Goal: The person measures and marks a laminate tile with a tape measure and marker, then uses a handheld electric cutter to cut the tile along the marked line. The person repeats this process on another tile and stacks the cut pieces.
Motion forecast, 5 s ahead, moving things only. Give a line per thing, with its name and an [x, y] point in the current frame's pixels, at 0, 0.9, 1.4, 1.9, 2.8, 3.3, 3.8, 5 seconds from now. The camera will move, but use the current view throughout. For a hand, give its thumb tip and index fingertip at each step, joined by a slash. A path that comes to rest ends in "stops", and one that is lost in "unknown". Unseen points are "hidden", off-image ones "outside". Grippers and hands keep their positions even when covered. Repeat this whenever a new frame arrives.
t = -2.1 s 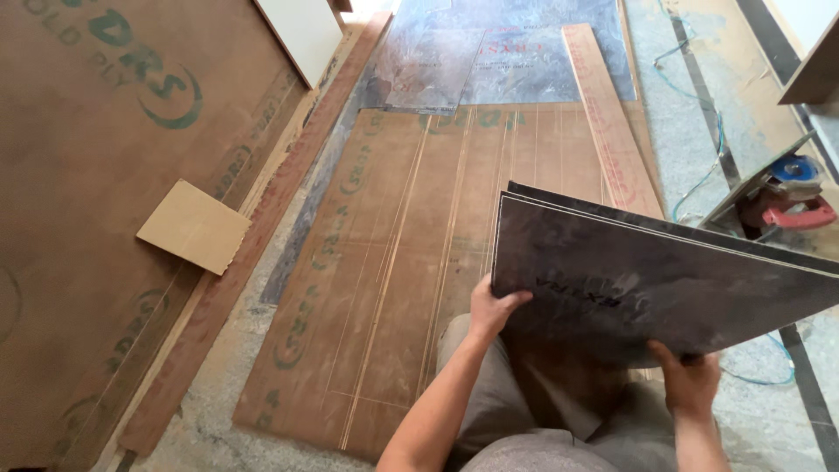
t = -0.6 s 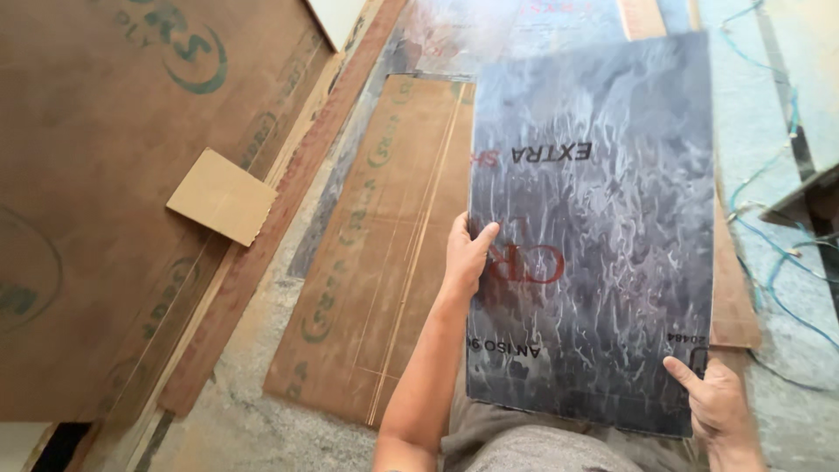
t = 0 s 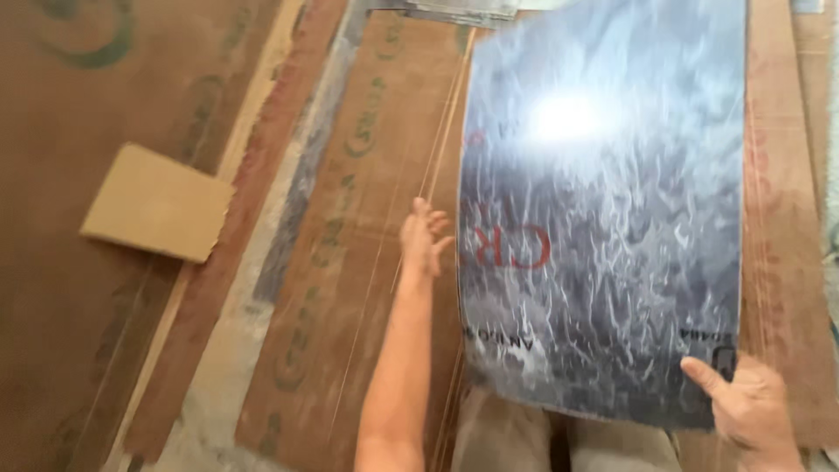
stack of grey marbled laminate sheets: [600, 216] [501, 85] [464, 36] [495, 105] [576, 288] [596, 395] [590, 389] [616, 254]
single grey marbled laminate sheet: [459, 8] hidden hidden hidden [535, 78] [603, 372] [613, 263] outside
left hand: [423, 202]/[429, 208] [448, 188]/[396, 237] [453, 196]/[399, 243] [452, 197]/[399, 245] [453, 256]/[485, 268] [511, 374]/[521, 374] [530, 300]/[526, 307] [459, 271]/[464, 260]

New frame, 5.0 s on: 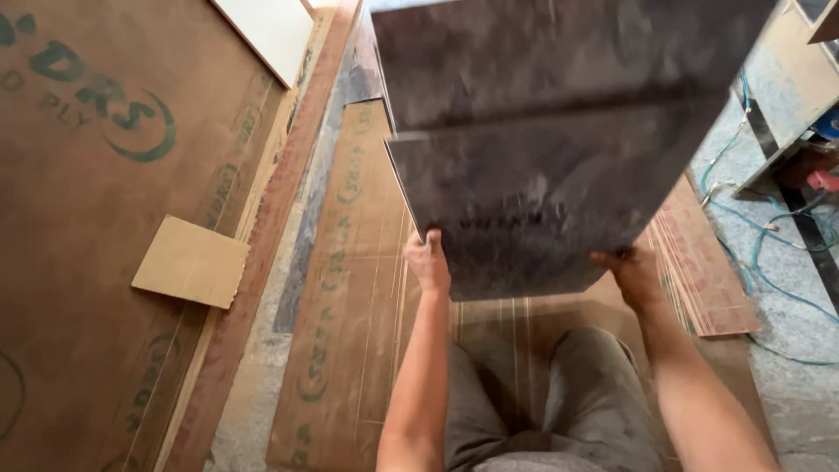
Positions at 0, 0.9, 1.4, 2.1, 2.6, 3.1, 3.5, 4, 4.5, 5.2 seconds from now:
stack of grey marbled laminate sheets: [537, 203] [555, 233] [552, 241] [560, 259] [554, 280] [550, 316] [528, 289] [545, 335] [550, 328] [733, 315]
left hand: [434, 226]/[439, 231] [468, 253]/[462, 252] [471, 270]/[464, 270] [479, 289]/[474, 289] [494, 309]/[481, 300] [406, 397]/[394, 436] [431, 439]/[384, 471] [444, 443]/outside outside [245, 314]/[245, 347]
right hand: [590, 252]/[596, 238] [594, 269]/[604, 245] [605, 275]/[610, 256] [618, 263]/[684, 210] [550, 268]/[551, 243] [592, 280]/[576, 268] [603, 261]/[588, 249] [646, 354]/[606, 306] [616, 370]/[597, 357] [692, 286]/[705, 291]

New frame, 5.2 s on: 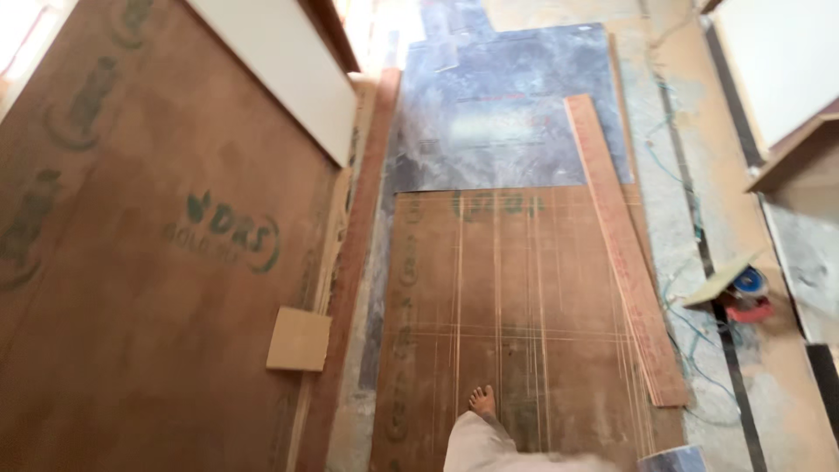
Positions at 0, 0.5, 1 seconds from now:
stack of grey marbled laminate sheets: [673, 460] [640, 407] [610, 233]
left hand: [409, 432]/[402, 444] [411, 214]/[402, 215] [431, 255]/[417, 270]
right hand: [656, 445]/[661, 440] [645, 428]/[658, 440] [629, 242]/[646, 261]

